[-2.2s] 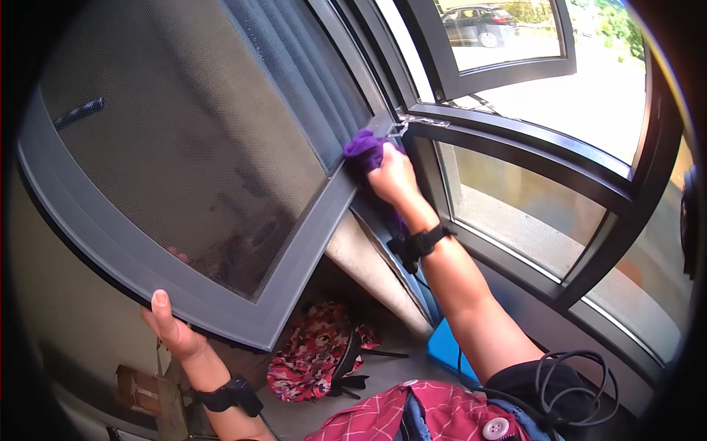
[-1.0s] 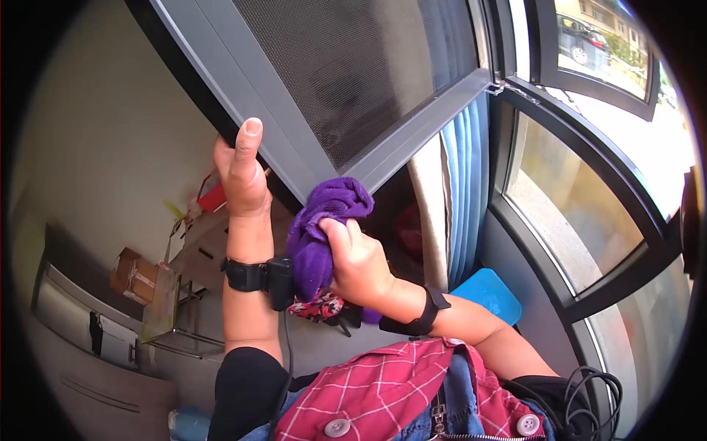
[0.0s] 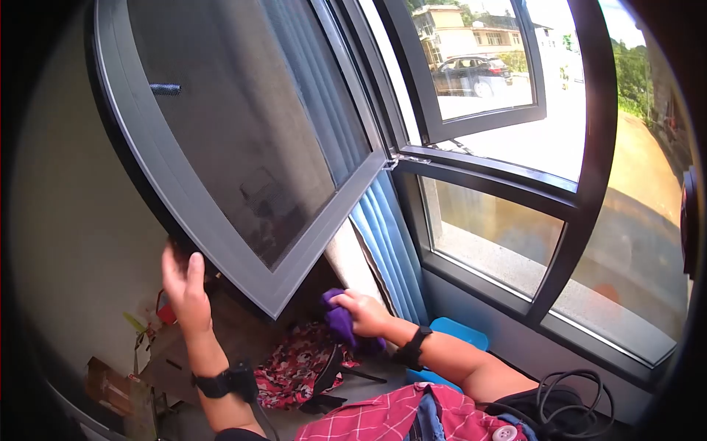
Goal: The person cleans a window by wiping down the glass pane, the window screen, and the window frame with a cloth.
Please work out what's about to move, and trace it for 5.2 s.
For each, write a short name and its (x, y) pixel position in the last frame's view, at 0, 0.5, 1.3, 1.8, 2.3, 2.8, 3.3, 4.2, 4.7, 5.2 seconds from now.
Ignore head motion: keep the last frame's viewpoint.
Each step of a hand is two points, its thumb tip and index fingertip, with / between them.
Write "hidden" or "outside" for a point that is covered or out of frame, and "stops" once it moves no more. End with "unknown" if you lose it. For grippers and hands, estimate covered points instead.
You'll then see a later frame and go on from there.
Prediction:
purple cloth: (342, 320) (427, 267) (481, 174) (362, 166) (447, 184) (561, 218) (508, 219) (425, 217) (439, 246) (449, 268)
gray-framed mesh window screen: (243, 121) (261, 189) (247, 168) (279, 150) (281, 162) (282, 173) (268, 188) (318, 195) stops
left hand: (182, 254)/(180, 234) (454, 411)/(472, 365) (228, 329)/(240, 317) (260, 291)/(239, 257) unknown
right hand: (338, 316)/(332, 301) (419, 263)/(419, 248) (481, 176)/(480, 155) (370, 161)/(370, 149) unknown

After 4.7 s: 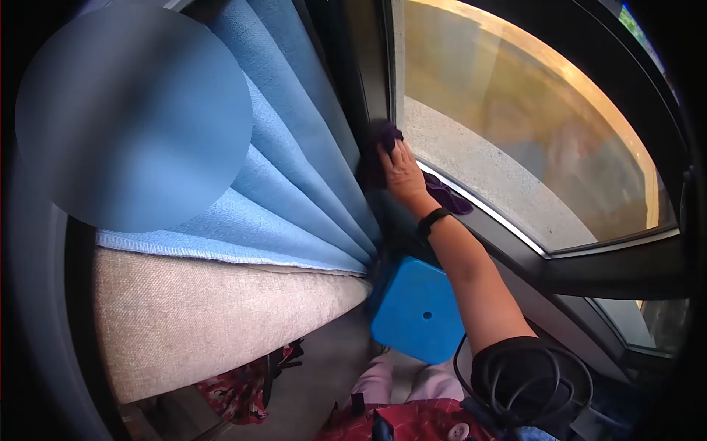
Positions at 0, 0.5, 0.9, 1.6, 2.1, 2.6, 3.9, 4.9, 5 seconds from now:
purple cloth: (423, 172) (427, 191) (499, 249) (519, 348) (503, 310) (391, 157) (520, 261) (411, 92) (378, 12)

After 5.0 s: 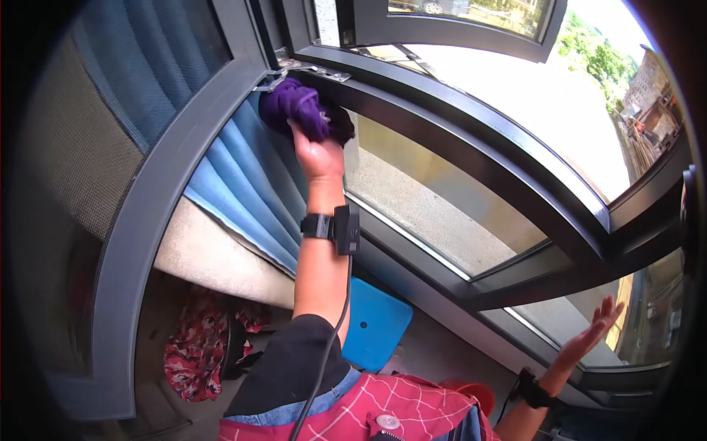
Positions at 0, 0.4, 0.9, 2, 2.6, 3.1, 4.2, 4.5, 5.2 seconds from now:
purple cloth: (302, 110) (387, 151) (506, 257) (506, 229) (443, 247) (438, 199) (369, 174) (362, 201) (401, 248)
left hand: (290, 120)/(306, 95) (419, 160)/(416, 144) (524, 271)/(527, 246) (544, 253)/(538, 206) (435, 233)/(440, 235) (438, 191)/(435, 177) (369, 163)/(365, 167) (358, 189)/(352, 186) (426, 258)/(414, 239)
right hand: (604, 322)/(618, 300) (598, 288)/(596, 261) (600, 289)/(598, 254) (599, 284)/(600, 261) (601, 290)/(599, 262) (600, 289)/(598, 262) (597, 282)/(594, 263) (598, 284)/(597, 264) (600, 292)/(597, 276)

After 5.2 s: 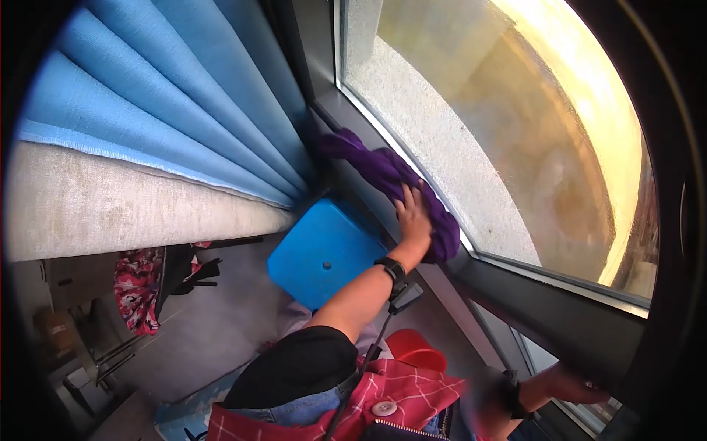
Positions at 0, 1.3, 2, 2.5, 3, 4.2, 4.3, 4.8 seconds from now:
purple cloth: (398, 185) (425, 23) (535, 319) outside (355, 28) outside (276, 23) (195, 225)
left hand: (428, 209)/(420, 180) (560, 75)/(540, 19) (549, 321)/(576, 311) outside outside unknown
right hand: (606, 392)/(613, 366) (598, 388)/(616, 349) (603, 378)/(617, 342) (603, 366)/(615, 338) (589, 365)/(605, 333) (601, 389)/(622, 349) (602, 391)/(623, 354) unknown

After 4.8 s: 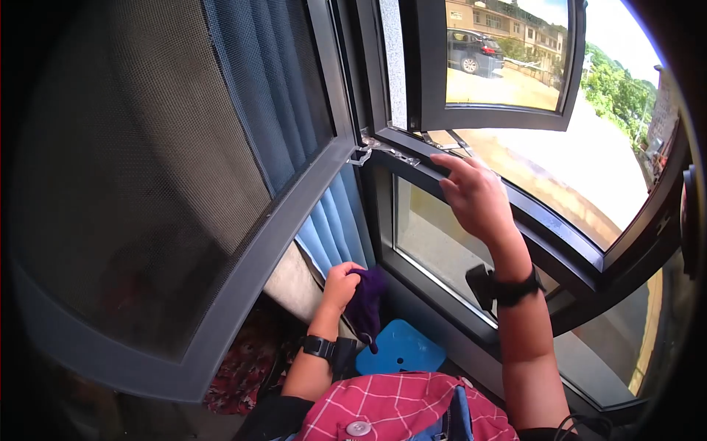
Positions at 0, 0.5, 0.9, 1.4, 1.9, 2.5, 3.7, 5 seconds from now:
purple cloth: (366, 300) (326, 320) (329, 309) (335, 314) (335, 315) (362, 255) (383, 191) (385, 180)
left hand: (357, 276)/(365, 271) (316, 302)/(324, 295) (319, 296)/(326, 289) (327, 299)/(333, 291) (326, 302)/(333, 295) (334, 250)/(343, 245) (367, 216)/(377, 202) (350, 231)/(358, 215)
right hand: (451, 183)/(440, 165) (386, 136)/(382, 135) (391, 120)/(389, 121) (398, 141)/(394, 142) (400, 104)/(399, 102) (407, 250)/(401, 223) (364, 136)/(371, 117) (391, 121)/(405, 121)

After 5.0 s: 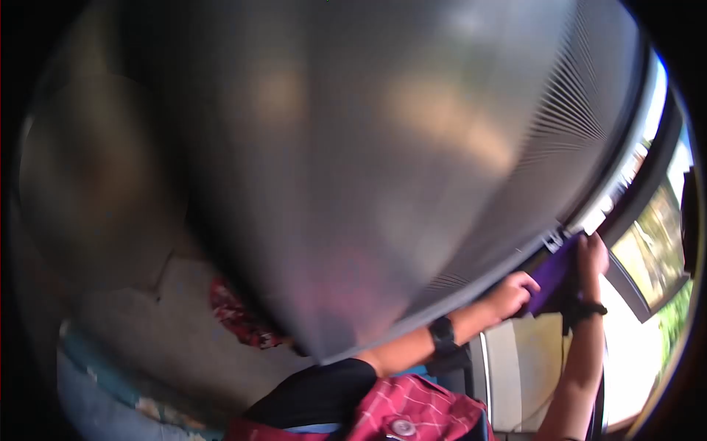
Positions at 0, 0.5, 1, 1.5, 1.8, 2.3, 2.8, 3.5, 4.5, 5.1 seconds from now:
purple cloth: (556, 276) (539, 275) (531, 278) (563, 281) (544, 275) (545, 285) (532, 286) (532, 282) (536, 281) (537, 273)
left hand: (523, 297)/(535, 290) (507, 300)/(519, 290) (512, 299)/(519, 282) (542, 304)/(549, 290) (538, 289)/(547, 279) (533, 297)/(542, 291) (522, 291)/(532, 285) (522, 293)/(533, 286) (521, 290)/(530, 285) (510, 286)/(520, 279)
right hand: (580, 234)/(584, 240) (561, 229)/(565, 225) (569, 232)/(573, 226) (596, 232)/(593, 238) (567, 225)/(568, 227) (563, 231)/(559, 228) (556, 226)/(557, 226) (557, 224)/(558, 225) (560, 234)/(556, 230) (560, 234)/(555, 228)

